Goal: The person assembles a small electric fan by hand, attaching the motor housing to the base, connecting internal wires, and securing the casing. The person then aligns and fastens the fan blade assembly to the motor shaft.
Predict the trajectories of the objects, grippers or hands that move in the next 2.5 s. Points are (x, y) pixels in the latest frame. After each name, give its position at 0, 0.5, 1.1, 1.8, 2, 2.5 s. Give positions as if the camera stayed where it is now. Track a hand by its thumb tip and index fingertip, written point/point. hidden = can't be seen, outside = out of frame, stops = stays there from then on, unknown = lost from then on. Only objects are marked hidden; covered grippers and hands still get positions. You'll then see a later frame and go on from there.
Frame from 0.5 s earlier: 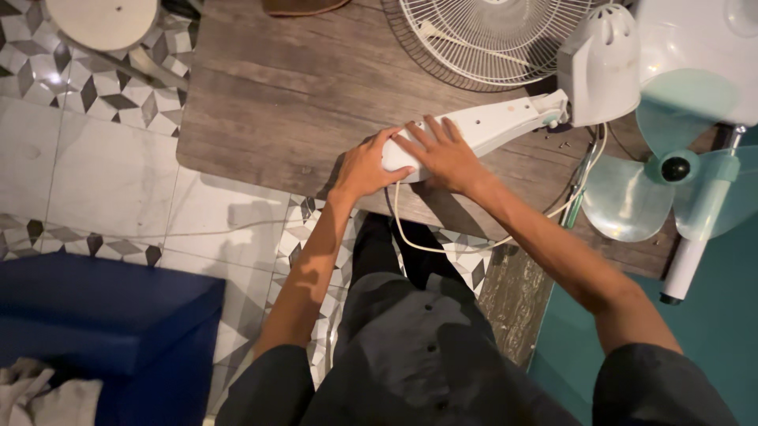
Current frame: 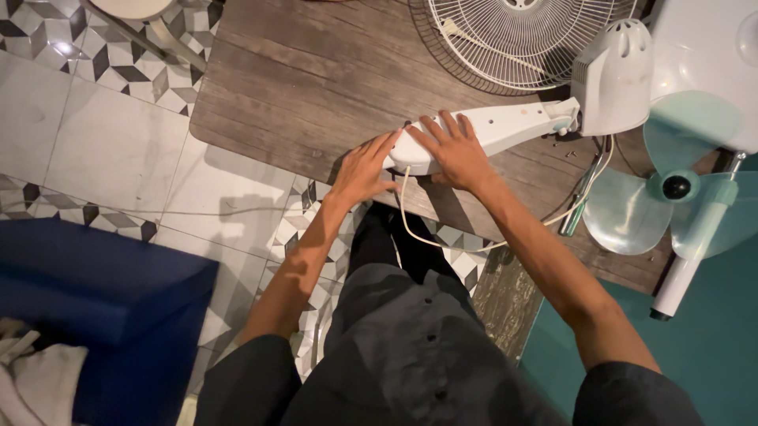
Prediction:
white fan column with motor housing: (503, 128) (503, 127) (505, 128) (493, 133) (490, 137) (483, 149)
left hand: (398, 192)/(398, 129) (388, 172)/(397, 132) (423, 180)/(417, 117) (420, 178)/(419, 123) stops
right hand: (436, 183)/(409, 126) (435, 182)/(409, 127) (427, 182)/(416, 129) (526, 136)/(521, 135) (519, 138)/(512, 134) (510, 155)/(511, 142)

